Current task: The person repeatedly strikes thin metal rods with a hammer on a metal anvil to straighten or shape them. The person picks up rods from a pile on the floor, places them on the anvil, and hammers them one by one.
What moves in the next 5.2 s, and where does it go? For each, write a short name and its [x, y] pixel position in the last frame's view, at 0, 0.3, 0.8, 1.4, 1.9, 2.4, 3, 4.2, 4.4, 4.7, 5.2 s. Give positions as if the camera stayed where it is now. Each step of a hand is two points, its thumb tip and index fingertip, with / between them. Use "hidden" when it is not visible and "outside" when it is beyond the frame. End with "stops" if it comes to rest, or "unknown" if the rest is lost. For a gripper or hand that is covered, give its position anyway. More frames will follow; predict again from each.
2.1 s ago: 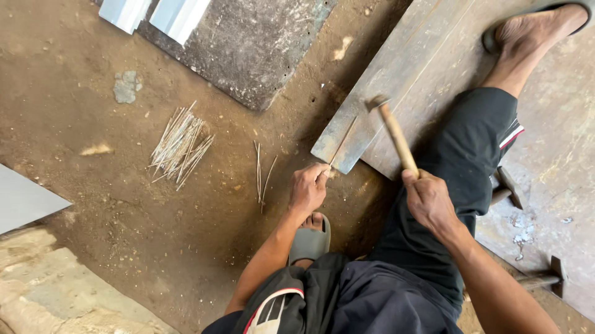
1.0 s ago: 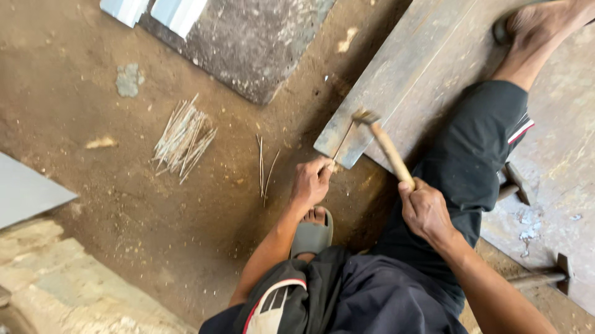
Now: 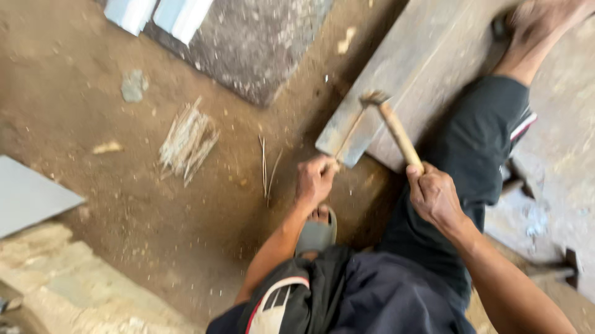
wooden-handled hammer: [398, 133] [403, 136] [384, 169] [395, 130] [382, 149] [388, 154] [392, 157] [389, 144] [400, 135] [387, 133] [394, 154]
thin metal rod: [349, 135] [350, 135] [349, 135] [347, 134] [345, 134] [201, 144] hidden hidden hidden hidden hidden
thin metal rod: [264, 166] [264, 166] [264, 166] [264, 166] [264, 166] [264, 166] [266, 164] [334, 153] [345, 131] [344, 135] [344, 137]
left hand: [336, 165]/[335, 162] [337, 165]/[333, 160] [335, 166]/[332, 162] [330, 165]/[331, 159] [325, 164]/[328, 158] [208, 165]/[205, 160] [273, 195]/[270, 196] [324, 169]/[321, 171] [328, 163]/[326, 162] stops
right hand: [408, 164]/[414, 179] [411, 168]/[417, 180] [401, 193]/[411, 201] [408, 165]/[418, 180] [400, 183]/[415, 197] [404, 183]/[416, 198] [406, 183]/[421, 202] [401, 177]/[411, 191] [408, 169]/[414, 190] [400, 164]/[407, 181] [405, 179]/[410, 190]

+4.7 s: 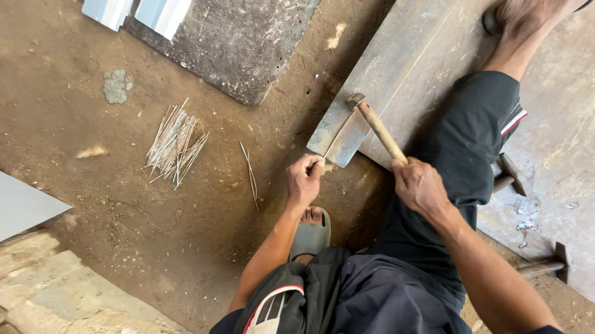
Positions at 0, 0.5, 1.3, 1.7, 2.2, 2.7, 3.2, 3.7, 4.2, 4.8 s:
wooden-handled hammer: [380, 131] [388, 152] [371, 166] [396, 122] [380, 134] [386, 138] [397, 127] [400, 124] [381, 153] [384, 171]
thin metal rod: [337, 134] [337, 137] [340, 128] [337, 133] [336, 138] [336, 136] [340, 131] [342, 129] [319, 144] [331, 174]
right hand: [394, 162]/[402, 179] [400, 177]/[405, 188] [391, 190]/[403, 199] [408, 160]/[417, 178] [399, 166]/[408, 183] [397, 166]/[408, 180] [405, 160]/[414, 178] [410, 157]/[419, 175] [397, 179]/[408, 203] [365, 191]/[365, 200]

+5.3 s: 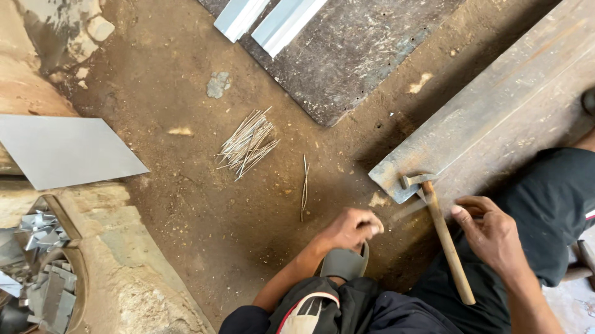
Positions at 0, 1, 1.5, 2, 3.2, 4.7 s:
wooden-handled hammer: [441, 225] [441, 182] [428, 197] [432, 188] [435, 193] [430, 201]
thin metal rod: [407, 211] [392, 173] stops
left hand: [375, 228]/[380, 228] [371, 199]/[375, 197] [370, 198]/[373, 196] [369, 198]/[372, 195] [368, 198]/[369, 193] [373, 200]/[369, 193]
right hand: [455, 214]/[458, 210] [446, 218]/[450, 234] [437, 232]/[446, 250] [442, 222]/[449, 238] [442, 226]/[450, 241] [440, 234]/[450, 250]

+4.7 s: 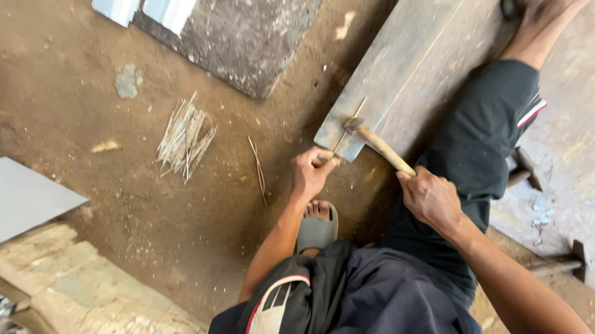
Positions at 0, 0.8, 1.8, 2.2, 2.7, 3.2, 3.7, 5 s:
wooden-handled hammer: [383, 148] [410, 143] [400, 146] [387, 129] [382, 145] [378, 162] [389, 132] [393, 124]
thin metal rod: [259, 174] [259, 174] [342, 124] [342, 128] [343, 124] [346, 121] [342, 129] [344, 127]
left hand: [334, 161]/[329, 155] [223, 166]/[220, 167] [333, 158]/[330, 157] [331, 158]/[329, 154] [331, 156]/[330, 152] [331, 156]/[330, 152] [325, 160]/[326, 154] [328, 159]/[327, 157]
right hand: [402, 176]/[414, 188] [421, 170]/[437, 192] [411, 174]/[422, 192] [402, 162]/[412, 178] [398, 173]/[411, 184] [395, 183]/[409, 195] [403, 161]/[416, 174] [402, 154]/[413, 171]

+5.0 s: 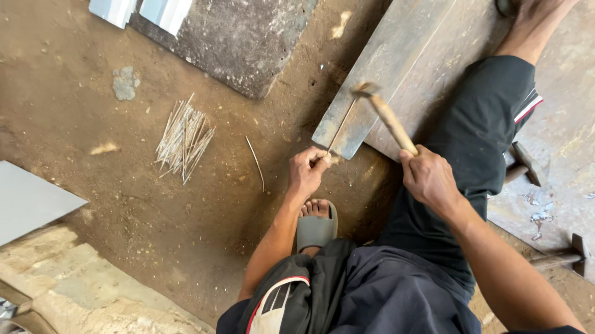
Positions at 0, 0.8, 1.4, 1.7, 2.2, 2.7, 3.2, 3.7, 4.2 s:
wooden-handled hammer: [390, 122] [391, 120] [385, 125] [373, 138] [372, 151] [382, 165] [382, 165] [385, 174] [391, 133]
thin metal rod: [342, 125] [340, 124] [336, 123] [339, 122] [339, 120] [309, 139] [354, 189] [339, 131] [344, 129]
left hand: [327, 158]/[326, 156] [321, 154]/[321, 153] [319, 154]/[323, 149] [320, 155]/[323, 149] [321, 155]/[325, 153] [340, 168]/[341, 166] [322, 189]/[328, 186] [324, 164]/[323, 161] [332, 156]/[330, 155]
right hand: [400, 151]/[412, 168] [402, 149]/[413, 167] [399, 155]/[412, 174] [391, 165]/[407, 179] [388, 178]/[401, 187] [395, 180]/[399, 170] [385, 189]/[390, 196] [384, 195]/[400, 211] [400, 168]/[409, 181]

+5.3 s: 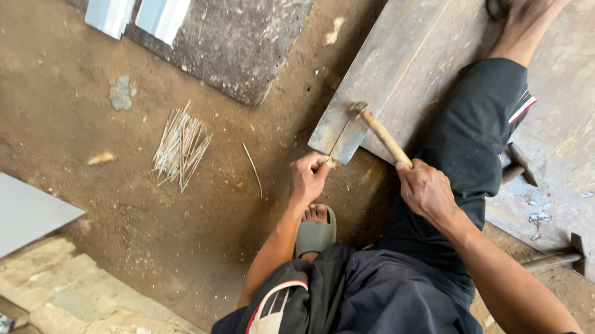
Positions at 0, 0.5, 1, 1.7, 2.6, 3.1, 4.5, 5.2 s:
wooden-handled hammer: [384, 136] [387, 128] [390, 127] [381, 146] [397, 144] [393, 144] [379, 139] [370, 165]
thin curved metal rod: [255, 170] [255, 170] [255, 170] [255, 170] [255, 170] [252, 166] [337, 129] [339, 126]
left hand: [329, 161]/[327, 159] [331, 164]/[328, 158] [332, 163]/[328, 158] [334, 162]/[328, 158] [249, 182]/[247, 183] [263, 189]/[258, 187] [320, 163]/[323, 152] [323, 161]/[324, 153]
right hand: [399, 168]/[411, 183] [404, 159]/[417, 177] [406, 161]/[416, 177] [402, 174]/[416, 186] [409, 170]/[424, 187] [405, 171]/[419, 185] [398, 168]/[408, 179] [386, 185]/[402, 196]

